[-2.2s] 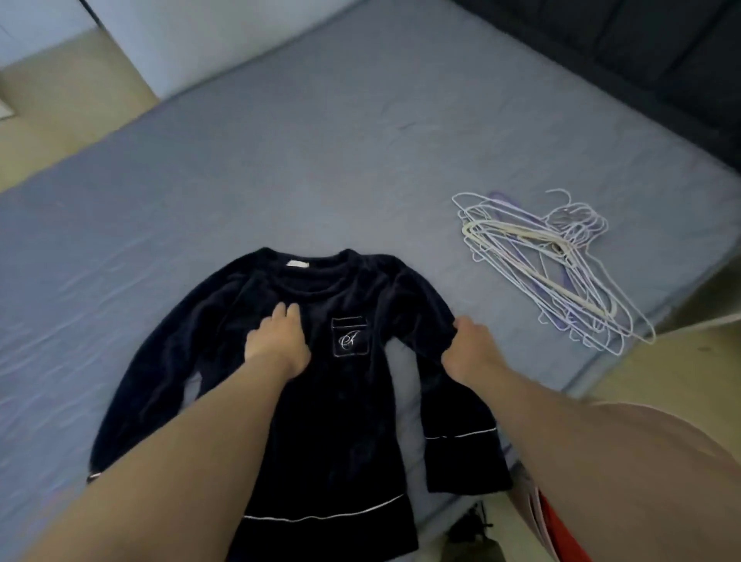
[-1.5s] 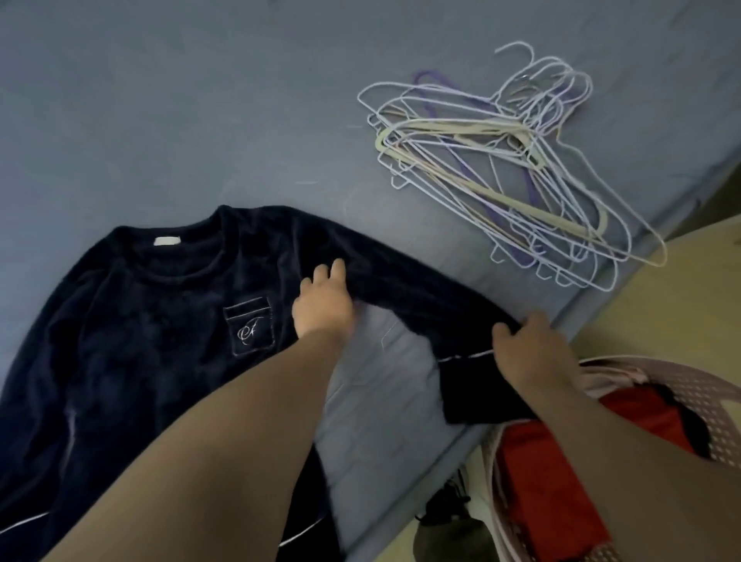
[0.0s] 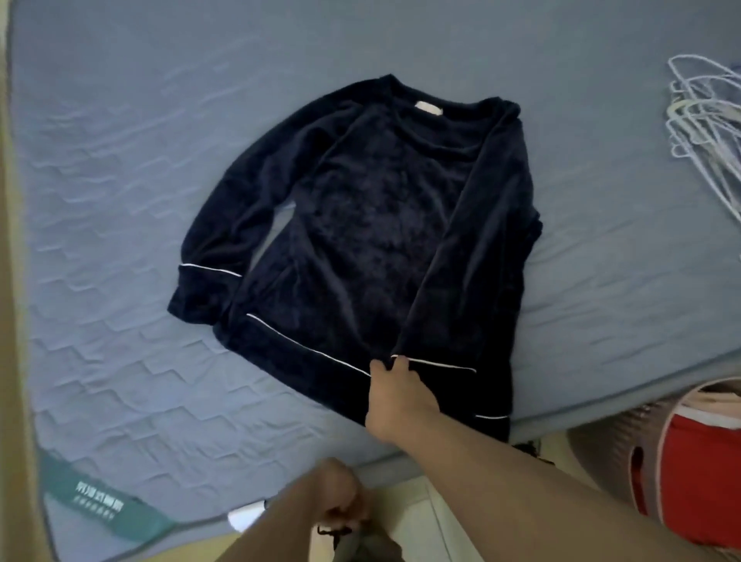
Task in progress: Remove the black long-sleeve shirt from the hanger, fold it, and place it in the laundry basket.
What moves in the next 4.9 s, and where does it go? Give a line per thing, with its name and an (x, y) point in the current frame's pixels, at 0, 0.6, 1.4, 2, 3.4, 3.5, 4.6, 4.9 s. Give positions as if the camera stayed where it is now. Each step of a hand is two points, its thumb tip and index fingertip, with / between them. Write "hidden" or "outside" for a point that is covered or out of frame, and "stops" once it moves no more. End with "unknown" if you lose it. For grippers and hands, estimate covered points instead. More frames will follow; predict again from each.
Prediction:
black long-sleeve shirt: (388, 249) (373, 255) (395, 255) (402, 258) (411, 236) (410, 240) (361, 298) (374, 297)
left hand: (363, 510)/(360, 512) (193, 274)/(205, 282) (356, 400)/(354, 378) (346, 197)/(333, 190) (401, 66)/(385, 51) (403, 79)/(385, 62) (225, 313)/(239, 313) (309, 338)/(304, 325)
right hand: (376, 415)/(375, 370) (316, 319)/(317, 301) (372, 332)/(396, 338) (410, 281)/(416, 273) (561, 138)/(576, 131) (566, 145)/(576, 134) (447, 415)/(456, 389) (453, 398)/(450, 396)

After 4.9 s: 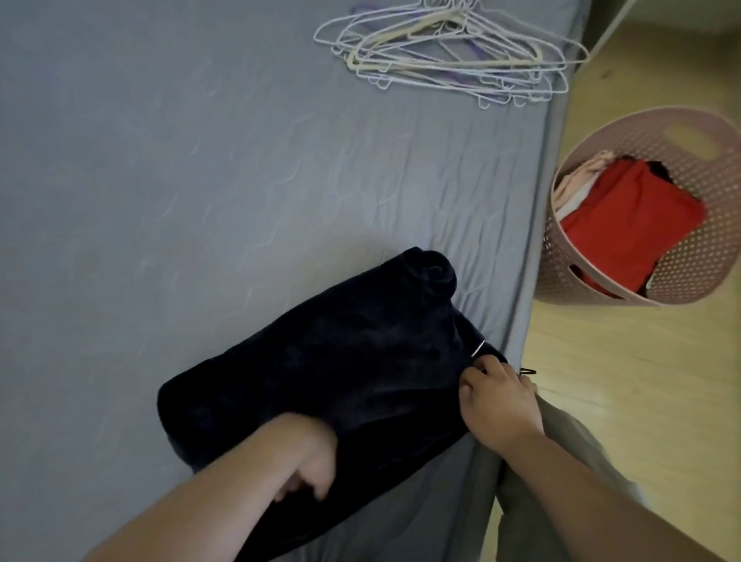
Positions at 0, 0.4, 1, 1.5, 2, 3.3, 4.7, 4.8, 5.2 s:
black long-sleeve shirt: (330, 388) (364, 404) (381, 390) (384, 389) (432, 339) (377, 349) outside outside (699, 187)
left hand: (323, 491)/(308, 483) (397, 293)/(433, 267) (391, 314)/(413, 282) (401, 282)/(421, 285) (497, 202)/(507, 207) (333, 307)/(296, 320) (712, 109)/(676, 108) (730, 103)/(689, 99) (677, 159)/(697, 113)
right hand: (463, 383)/(459, 381) (443, 371)/(467, 342) (449, 358)/(478, 341) (450, 368)/(469, 349) (544, 294)/(573, 283) (365, 339)/(374, 306) outside outside (703, 205)/outside

